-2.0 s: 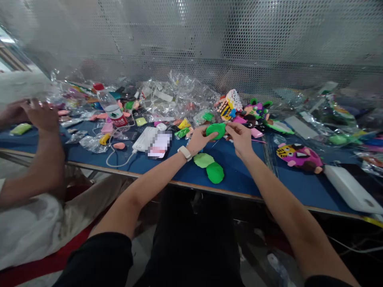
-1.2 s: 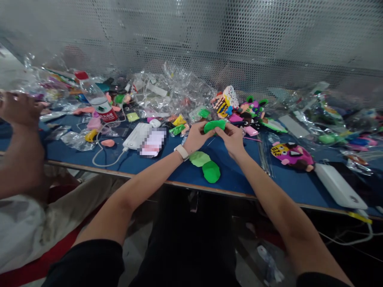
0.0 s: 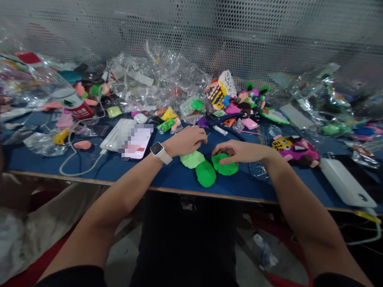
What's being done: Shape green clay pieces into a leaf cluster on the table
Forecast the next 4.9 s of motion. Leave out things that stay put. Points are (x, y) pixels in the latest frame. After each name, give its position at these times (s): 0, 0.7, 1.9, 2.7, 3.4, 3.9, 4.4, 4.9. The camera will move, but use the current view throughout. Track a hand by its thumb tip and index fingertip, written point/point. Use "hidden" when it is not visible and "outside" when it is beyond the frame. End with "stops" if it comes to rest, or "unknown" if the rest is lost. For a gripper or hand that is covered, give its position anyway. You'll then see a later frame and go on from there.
left hand: (200, 141)/(204, 146) (207, 152)/(207, 154) (207, 156)/(207, 159) (205, 147)/(208, 153) (204, 145)/(209, 150) (206, 140)/(209, 146) (234, 155)/(238, 146) (237, 172)/(248, 155)
right hand: (218, 165)/(211, 159) (214, 161)/(210, 156) (217, 166)/(212, 159) (213, 184)/(204, 157) (213, 195)/(203, 158) (207, 200)/(196, 160) (241, 180)/(238, 151) (221, 178)/(212, 142)

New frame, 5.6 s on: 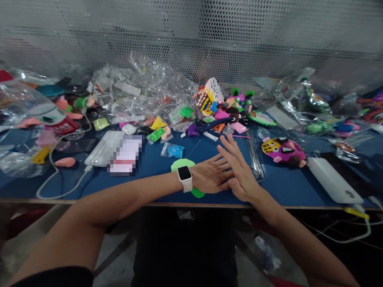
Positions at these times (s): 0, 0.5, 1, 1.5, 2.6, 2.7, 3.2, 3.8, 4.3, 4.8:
left hand: (232, 184)/(238, 176) (237, 182)/(244, 165) (238, 183)/(245, 166) (236, 179)/(243, 164) (225, 163)/(232, 143) (216, 158)/(220, 136) (196, 163)/(203, 160) (194, 168)/(198, 175) (196, 166)/(196, 173) (187, 155)/(186, 150)
right hand: (228, 184)/(218, 147) (242, 182)/(237, 143) (242, 181)/(237, 143) unknown

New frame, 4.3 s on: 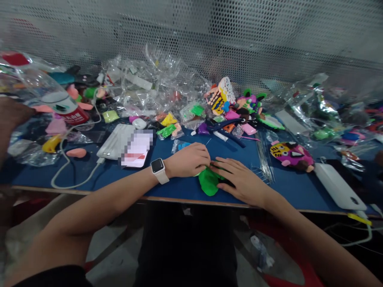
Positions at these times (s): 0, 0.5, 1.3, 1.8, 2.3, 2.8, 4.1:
blue clay packet: (182, 146) (191, 145) (205, 143) (195, 135) hidden hidden hidden
green clay in clear wrapper: (197, 111) (197, 111) (197, 111) (197, 111) (197, 111) (197, 111) (207, 124)
left hand: (207, 164)/(206, 170) (197, 152)/(195, 147) (196, 146)/(203, 137) (191, 137)/(192, 135) (194, 137)/(197, 137) (193, 134)/(195, 133) (199, 126)/(196, 127)
right hand: (216, 183)/(206, 169) (207, 151)/(203, 149) (195, 144)/(193, 144) (218, 132)/(219, 130) (226, 136)/(227, 131) (215, 129)/(214, 128) (205, 125)/(204, 119)

